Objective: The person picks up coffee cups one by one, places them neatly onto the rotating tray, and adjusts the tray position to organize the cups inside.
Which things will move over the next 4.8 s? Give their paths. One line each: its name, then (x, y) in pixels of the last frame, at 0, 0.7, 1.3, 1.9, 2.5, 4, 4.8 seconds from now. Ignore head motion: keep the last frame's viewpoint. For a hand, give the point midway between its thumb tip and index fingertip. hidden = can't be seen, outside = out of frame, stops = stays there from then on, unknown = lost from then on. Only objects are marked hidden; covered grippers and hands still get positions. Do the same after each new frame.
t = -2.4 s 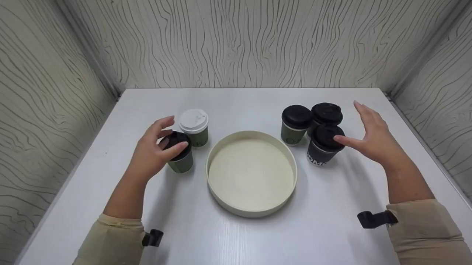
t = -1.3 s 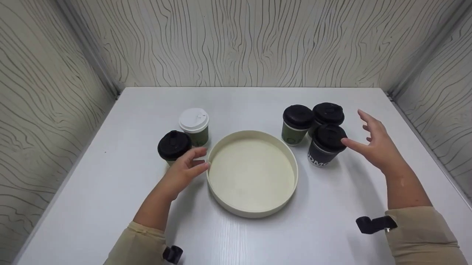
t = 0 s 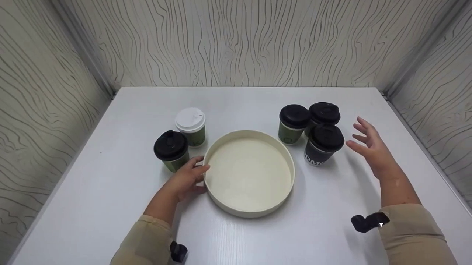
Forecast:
right hand: (357, 135) (354, 139) (345, 144) (338, 147) (335, 146) (341, 145) (342, 139)

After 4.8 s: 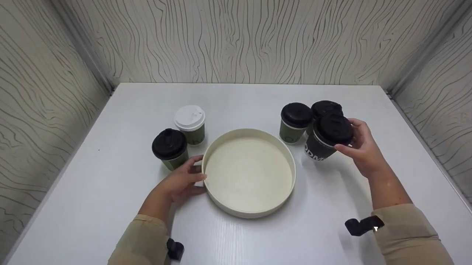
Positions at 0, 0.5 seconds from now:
dark gray lettered coffee cup with black lid: (328, 138) (319, 135)
right hand: (345, 140) (336, 137)

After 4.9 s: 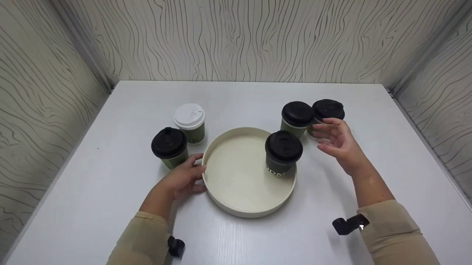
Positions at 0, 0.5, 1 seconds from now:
right hand: (326, 139) (332, 137) (342, 132)

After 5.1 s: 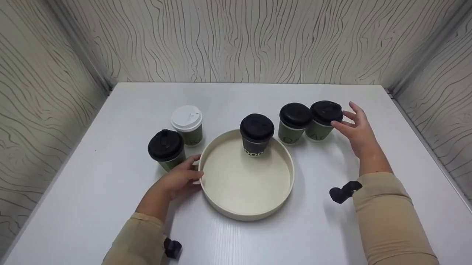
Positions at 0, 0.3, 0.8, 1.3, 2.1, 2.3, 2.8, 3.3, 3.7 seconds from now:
green coffee cup with black tabbed lid: (322, 121) (322, 121) (323, 120) (323, 120) (323, 121) (323, 122) (327, 124) (335, 120) hidden
right hand: (347, 118) (344, 118) (338, 119) (336, 121) (335, 123) (335, 123) (340, 124) (350, 124) unknown

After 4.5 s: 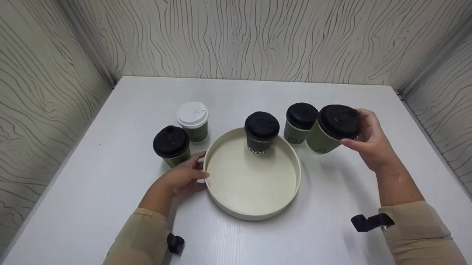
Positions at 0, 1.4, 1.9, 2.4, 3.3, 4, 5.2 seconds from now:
green coffee cup with black tabbed lid: (333, 129) (297, 145) (294, 149) (289, 153) stops
right hand: (351, 133) (315, 149) (310, 153) (306, 158) (303, 159) (303, 158) (330, 141)

